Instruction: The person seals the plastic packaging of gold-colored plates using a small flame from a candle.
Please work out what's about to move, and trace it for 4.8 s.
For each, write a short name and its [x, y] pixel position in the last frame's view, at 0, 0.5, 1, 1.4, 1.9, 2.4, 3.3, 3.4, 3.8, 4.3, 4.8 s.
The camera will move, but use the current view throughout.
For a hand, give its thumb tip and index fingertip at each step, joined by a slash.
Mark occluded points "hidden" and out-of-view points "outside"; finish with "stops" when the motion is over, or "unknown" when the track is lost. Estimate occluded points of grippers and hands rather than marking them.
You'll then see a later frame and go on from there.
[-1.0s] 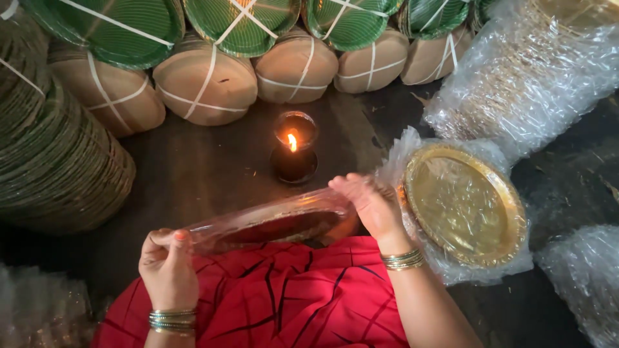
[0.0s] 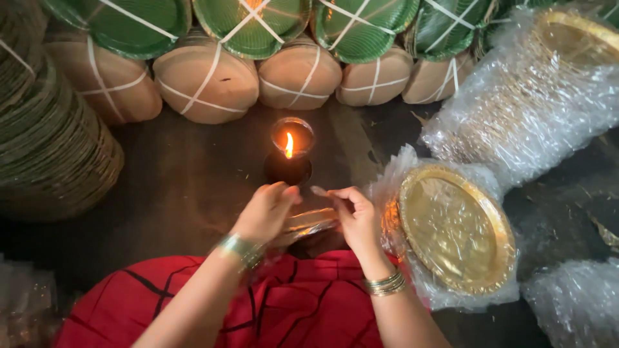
gold plate in clear plastic wrap: [302, 225] [253, 212] [270, 266] [216, 262] [256, 208] [274, 265] outside outside outside outside hidden
left hand: [292, 196]/[293, 203] [255, 257]/[234, 203] outside [263, 252]/[262, 249] [251, 218]/[248, 206] [297, 318]/[311, 296] outside outside outside outside [270, 285]/[293, 281]
right hand: [332, 199]/[329, 197] [302, 160]/[304, 158] [364, 292]/[338, 256] [304, 254]/[302, 247] [300, 147]/[305, 146] [380, 270]/[362, 254] [340, 251]/[343, 231] stops

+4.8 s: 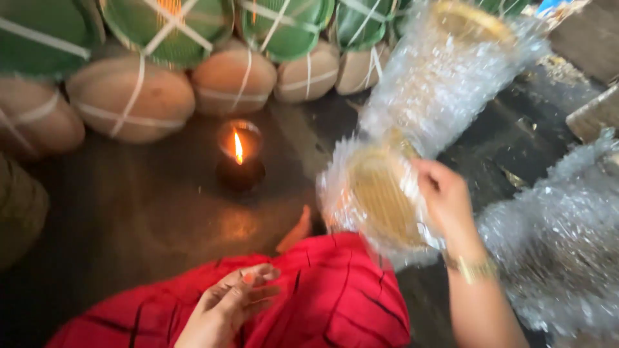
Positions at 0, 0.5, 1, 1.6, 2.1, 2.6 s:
gold plate in clear plastic wrap: [389, 196] [271, 239] [223, 231] [239, 235] [282, 252] [270, 227]
left hand: [245, 282]/[265, 274] [203, 255]/[200, 237] [184, 253]/[183, 239] [157, 261]/[171, 266] [290, 228]/[287, 207] unknown
right hand: [414, 186]/[408, 171] [340, 210]/[349, 175] [299, 208]/[280, 191] [331, 183]/[320, 185] [306, 199]/[285, 185] [280, 198]/[281, 200]

